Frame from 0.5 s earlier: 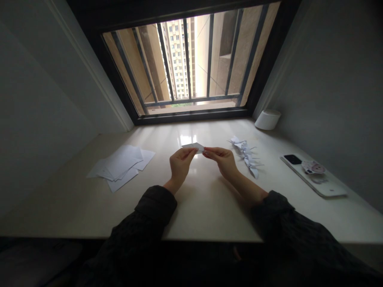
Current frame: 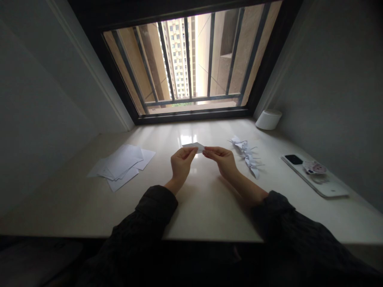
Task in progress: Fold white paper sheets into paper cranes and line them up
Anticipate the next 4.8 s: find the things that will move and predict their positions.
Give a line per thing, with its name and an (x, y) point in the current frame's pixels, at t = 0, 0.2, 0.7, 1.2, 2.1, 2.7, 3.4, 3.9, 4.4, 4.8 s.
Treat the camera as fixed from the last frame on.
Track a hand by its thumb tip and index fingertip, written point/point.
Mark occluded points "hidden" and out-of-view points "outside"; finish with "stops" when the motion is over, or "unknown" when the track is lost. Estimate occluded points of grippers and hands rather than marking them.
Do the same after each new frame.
left hand: (197, 151)/(195, 149) (197, 151)/(195, 149) (196, 150)/(194, 148) (196, 150)/(194, 148) (195, 149)/(193, 148) (193, 148)/(191, 147) (198, 151)/(196, 151) (200, 152)/(187, 143) (199, 150)/(191, 142) (197, 150)/(194, 142)
right hand: (205, 153)/(206, 148) (206, 152)/(206, 147) (208, 150)/(206, 144) (205, 153)/(205, 147) (206, 153)/(206, 147) (209, 149)/(206, 144) (205, 154)/(205, 148) (204, 154)/(205, 150) (205, 154)/(212, 153) (206, 154)/(212, 153)

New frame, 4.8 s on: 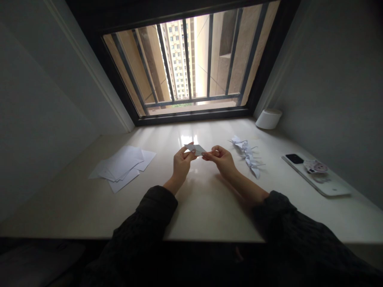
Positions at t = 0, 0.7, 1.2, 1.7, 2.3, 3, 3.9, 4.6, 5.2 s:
left hand: (197, 150)/(194, 143) (197, 151)/(197, 151) (194, 150)/(195, 151) (200, 153)/(200, 153) (198, 152)/(198, 152) (200, 154)/(192, 140) (201, 155)/(201, 150) stops
right hand: (206, 154)/(212, 153) (205, 155)/(211, 155) (208, 150)/(208, 149) (202, 157)/(202, 160) (203, 155)/(201, 157) (205, 154)/(205, 150) stops

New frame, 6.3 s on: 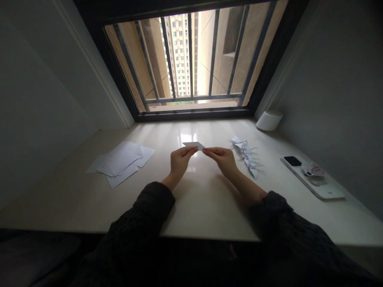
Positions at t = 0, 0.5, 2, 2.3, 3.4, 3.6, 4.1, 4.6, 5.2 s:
partly folded white paper crane: (196, 145) (196, 145) (198, 146) (198, 146) (197, 146) (197, 146) (199, 148) (200, 149) (203, 153)
left hand: (197, 150)/(197, 147) (198, 151)/(197, 146) (199, 149)/(196, 142) (198, 149)/(197, 142) (197, 147)/(189, 136) (196, 148)/(189, 137) (198, 151)/(192, 139) stops

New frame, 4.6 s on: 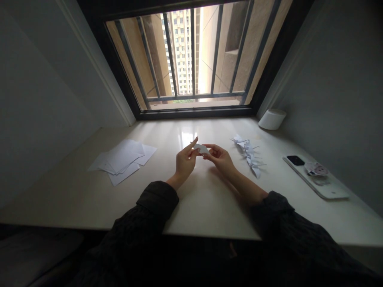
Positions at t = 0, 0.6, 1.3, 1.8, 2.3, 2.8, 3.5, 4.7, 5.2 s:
left hand: (200, 150)/(196, 137) (200, 149)/(196, 137) (200, 150)/(201, 144) (200, 149)/(198, 141) (202, 152)/(201, 148) (201, 150)/(201, 149) (201, 151)/(200, 148) (200, 149)/(199, 144) (202, 150)/(200, 144)
right hand: (204, 155)/(203, 147) (207, 150)/(208, 143) (205, 154)/(206, 147) (204, 158)/(202, 145) (205, 155)/(203, 145) (205, 153)/(205, 150) (206, 152)/(206, 149) (208, 150)/(209, 145) (210, 148)/(210, 145)

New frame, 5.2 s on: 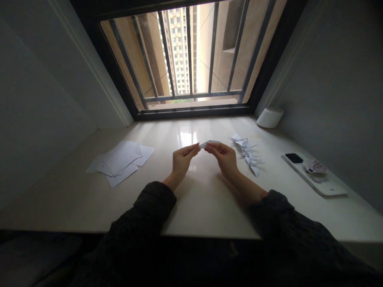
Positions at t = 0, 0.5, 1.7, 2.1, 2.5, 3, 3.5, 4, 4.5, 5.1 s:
left hand: (200, 149)/(198, 143) (200, 150)/(198, 144) (201, 151)/(198, 143) (201, 151)/(199, 144) (201, 151)/(199, 144) (198, 150)/(194, 140) (200, 149)/(200, 151) (198, 147)/(201, 150) (204, 152)/(204, 155) (205, 154)/(205, 155)
right hand: (208, 147)/(208, 144) (208, 148)/(208, 144) (207, 149)/(208, 144) (207, 148)/(208, 144) (208, 148)/(209, 144) (212, 145)/(213, 142) (209, 146)/(210, 143) (210, 145)/(213, 145) (205, 150)/(209, 141) (206, 148)/(203, 152)

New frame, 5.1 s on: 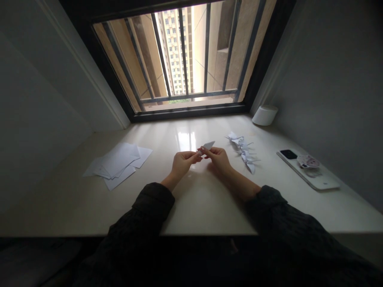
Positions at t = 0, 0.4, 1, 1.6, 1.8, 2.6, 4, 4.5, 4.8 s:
partly folded white paper crane: (206, 147) (208, 147) (202, 149) (193, 147) stops
left hand: (201, 154)/(202, 155) (205, 154)/(205, 156) (196, 149)/(197, 149) (191, 146)/(193, 148) (193, 147)/(194, 147) (196, 149)/(196, 144) (200, 151)/(197, 142) (198, 151)/(196, 143) (199, 151)/(194, 138)
right hand: (202, 148)/(199, 151) (205, 145)/(202, 149) (200, 152)/(201, 157) (197, 155)/(196, 158) (197, 154)/(198, 159) (198, 154)/(200, 151) (202, 150)/(201, 150) stops

